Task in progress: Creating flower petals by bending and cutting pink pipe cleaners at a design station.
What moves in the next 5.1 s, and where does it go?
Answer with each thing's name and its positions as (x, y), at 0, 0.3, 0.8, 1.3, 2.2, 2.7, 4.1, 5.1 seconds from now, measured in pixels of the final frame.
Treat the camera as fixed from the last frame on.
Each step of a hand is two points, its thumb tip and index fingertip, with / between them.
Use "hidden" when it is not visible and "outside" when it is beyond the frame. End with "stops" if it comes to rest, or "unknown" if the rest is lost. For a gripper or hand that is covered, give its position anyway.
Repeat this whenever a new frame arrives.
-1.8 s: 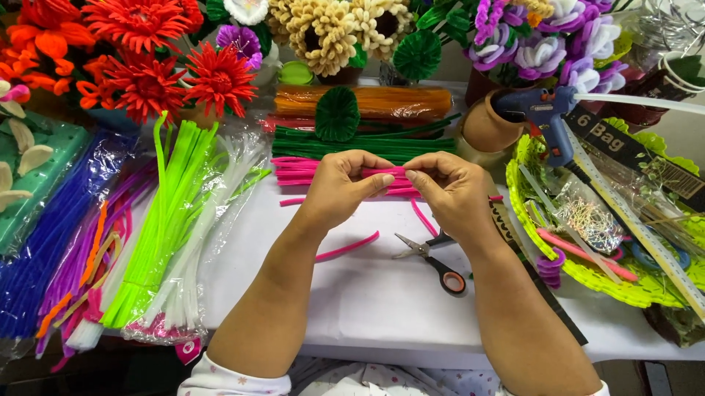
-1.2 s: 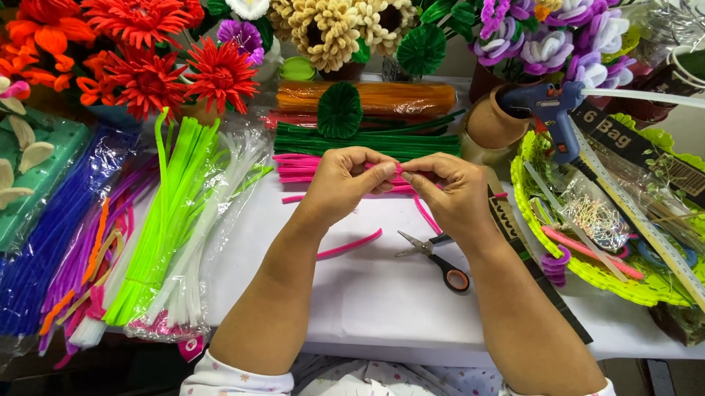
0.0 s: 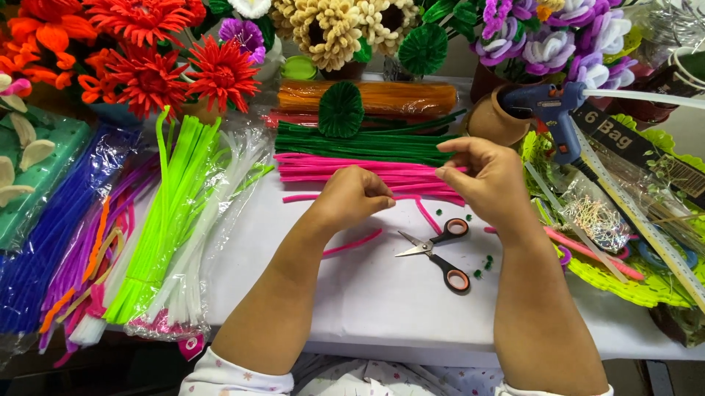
short pink pipe cleaner piece: (459, 168) (461, 168) (408, 181) (408, 183) (395, 165) stops
left hand: (390, 206)/(392, 200) (400, 172)/(406, 162) (403, 190)/(407, 183) (402, 191)/(406, 186) (393, 173)/(396, 166) (393, 176)/(397, 171) (391, 162)/(392, 156) (393, 160)/(394, 153)
right hand: (443, 175)/(438, 148) (442, 175)/(439, 145) (415, 184)/(408, 173) (416, 186)/(412, 184) (383, 203)/(411, 127) (381, 202)/(401, 139) (408, 170)/(413, 167) (403, 174)/(408, 179)

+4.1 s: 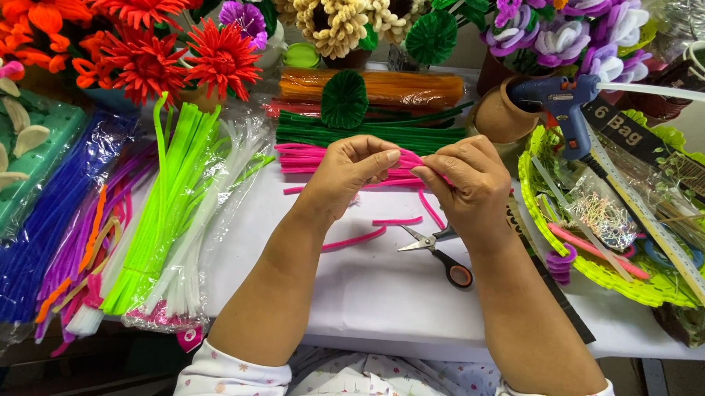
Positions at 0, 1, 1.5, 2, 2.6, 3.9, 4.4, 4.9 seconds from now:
short pink pipe cleaner piece: (408, 157) (405, 160) (408, 150) (384, 135) (393, 142) (422, 220) (422, 234) (422, 234)
short pink pipe cleaner piece: (398, 222) (398, 222) (398, 222) (396, 221) (431, 145) hidden (426, 176) (419, 164)
left hand: (397, 154)/(398, 148) (399, 152)/(400, 145) (421, 156)/(423, 142) (390, 142)/(391, 129) (396, 153)/(391, 135) (417, 224)/(418, 192) (412, 185)/(413, 178) (409, 173)/(408, 168)
right hand: (415, 163)/(420, 160) (410, 167)/(415, 172) (414, 161)/(419, 170) (409, 219)/(405, 204) (446, 154)/(436, 145) (440, 155)/(428, 153) (420, 173)/(422, 158) (432, 152)/(428, 155)

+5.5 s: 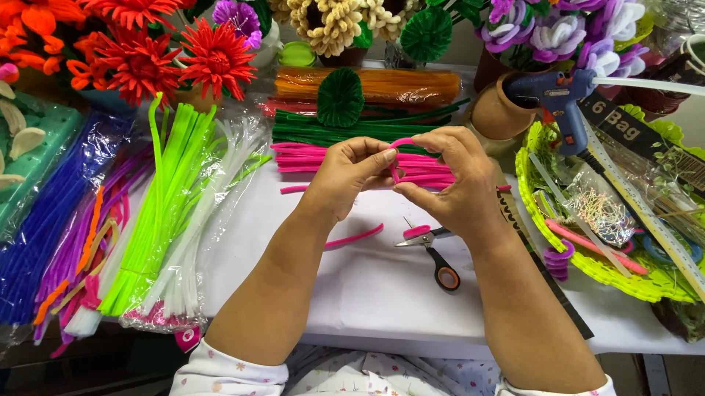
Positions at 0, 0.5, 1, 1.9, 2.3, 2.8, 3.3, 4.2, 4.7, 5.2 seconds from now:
short pink pipe cleaner piece: (416, 232) (416, 232) (416, 232) (416, 232) (416, 232) (416, 232) (424, 232) (416, 162) (413, 152) (396, 143)
short pink pipe cleaner piece: (397, 146) (400, 142) (409, 146) (415, 155) (416, 157) (430, 151) (431, 157) (428, 143) (422, 133) (402, 139)
left hand: (395, 151)/(393, 151) (402, 152)/(401, 133) (405, 155)/(406, 135) (411, 159)/(410, 144) (413, 161)/(413, 150) (409, 192)/(409, 180) (419, 233)/(418, 227) (416, 173)/(416, 167) (413, 157)/(413, 154) (406, 149)/(404, 146)
right hand: (395, 179)/(413, 137) (410, 166)/(417, 143) (420, 157)/(421, 147) (427, 151)/(429, 152) (422, 160)/(426, 151) (430, 154)/(430, 128) (435, 148)/(433, 134) (429, 139)/(437, 129) (424, 129)/(430, 119) (410, 140)/(414, 128)

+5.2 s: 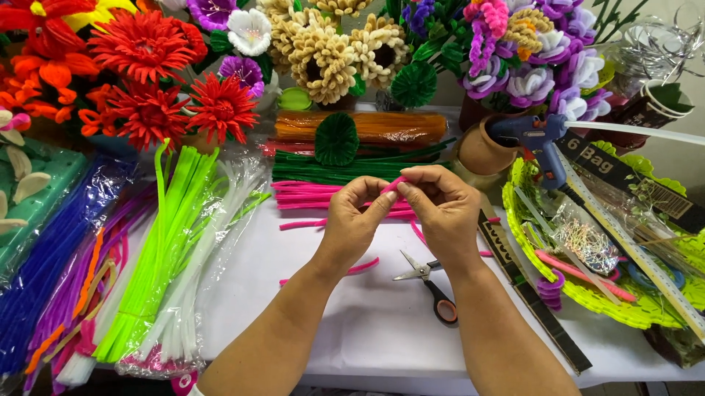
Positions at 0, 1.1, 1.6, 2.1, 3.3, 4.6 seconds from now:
short pink pipe cleaner piece: (388, 191) (383, 190) (382, 187) (376, 190) (377, 179) (288, 143)
short pink pipe cleaner piece: (393, 185) (386, 187) (382, 185) (377, 186) (376, 175) (285, 137)
longer pink pipe cleaner piece: (355, 268) (355, 268) (355, 268) (355, 268) (355, 268) (322, 244)
left hand: (397, 192)/(395, 189) (394, 190)/(392, 188) (396, 189)/(394, 182) (372, 177)/(373, 172) (384, 187)/(369, 162) (291, 143)/(267, 131)
right hand: (400, 185)/(403, 175) (400, 185)/(390, 180) (401, 184)/(384, 178) (379, 199)/(386, 188) (378, 193)/(379, 187) (344, 244)/(342, 244)

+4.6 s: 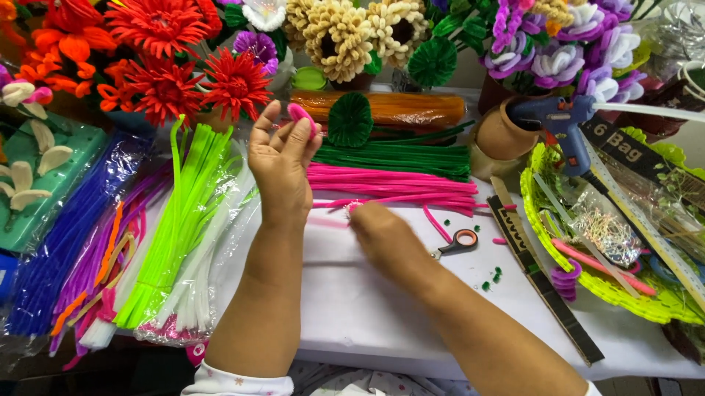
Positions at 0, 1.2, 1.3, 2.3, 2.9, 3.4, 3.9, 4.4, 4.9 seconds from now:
short pink pipe cleaner piece: (302, 119) (368, 146) (367, 145) (395, 167) (391, 162) (401, 165) (401, 167) (400, 175) (416, 191)
short pink pipe cleaner piece: (300, 114) (369, 142) (368, 142) (398, 164) (394, 159) (403, 162) (403, 164) (403, 173) (418, 190)
longer pink pipe cleaner piece: (334, 223) (400, 170) (400, 171) (406, 180) (400, 178) (412, 174) (413, 173) (411, 170) (437, 159)
left hand: (306, 120)/(281, 108) (371, 152)/(348, 122) (369, 152)/(347, 121) (393, 175)/(381, 127) (394, 171)/(367, 120) (407, 177)/(382, 123) (410, 180)/(378, 121) (412, 185)/(382, 118) (420, 202)/(400, 127)
right hand: (355, 226)/(354, 226) (407, 175)/(404, 174) (407, 177)/(403, 176) (425, 170)/(413, 162) (398, 183)/(388, 182) (411, 172)/(406, 172) (403, 173)/(409, 169) (412, 168)/(412, 166) (417, 167)/(421, 162)

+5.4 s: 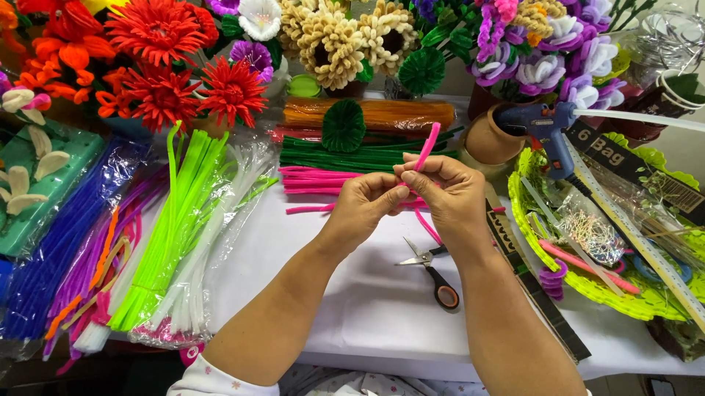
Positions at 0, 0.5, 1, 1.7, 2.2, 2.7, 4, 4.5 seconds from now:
short pink pipe cleaner piece: (394, 195) (384, 198) (375, 200) (371, 221) (365, 235) (363, 258) hidden hidden
short pink pipe cleaner piece: (395, 195) (385, 197) (375, 200) (371, 221) (365, 235) (363, 258) hidden hidden
longer pink pipe cleaner piece: (422, 160) (431, 160) (404, 164) (420, 191) (395, 228) (397, 253) (387, 243) (410, 264)
left hand: (410, 188)/(409, 183) (407, 188)/(406, 189) (384, 181)/(388, 190) (388, 206)/(391, 219) (387, 223)/(381, 236) (387, 246)/(385, 259) (372, 252)/(374, 254) (390, 270)/(388, 277)
right hand: (399, 171)/(404, 164) (408, 169)/(412, 167) (427, 165)/(436, 141) (403, 195)/(401, 194) (399, 221)/(390, 222) (396, 246)/(393, 242) (423, 220)/(419, 209) (398, 267)/(392, 259)

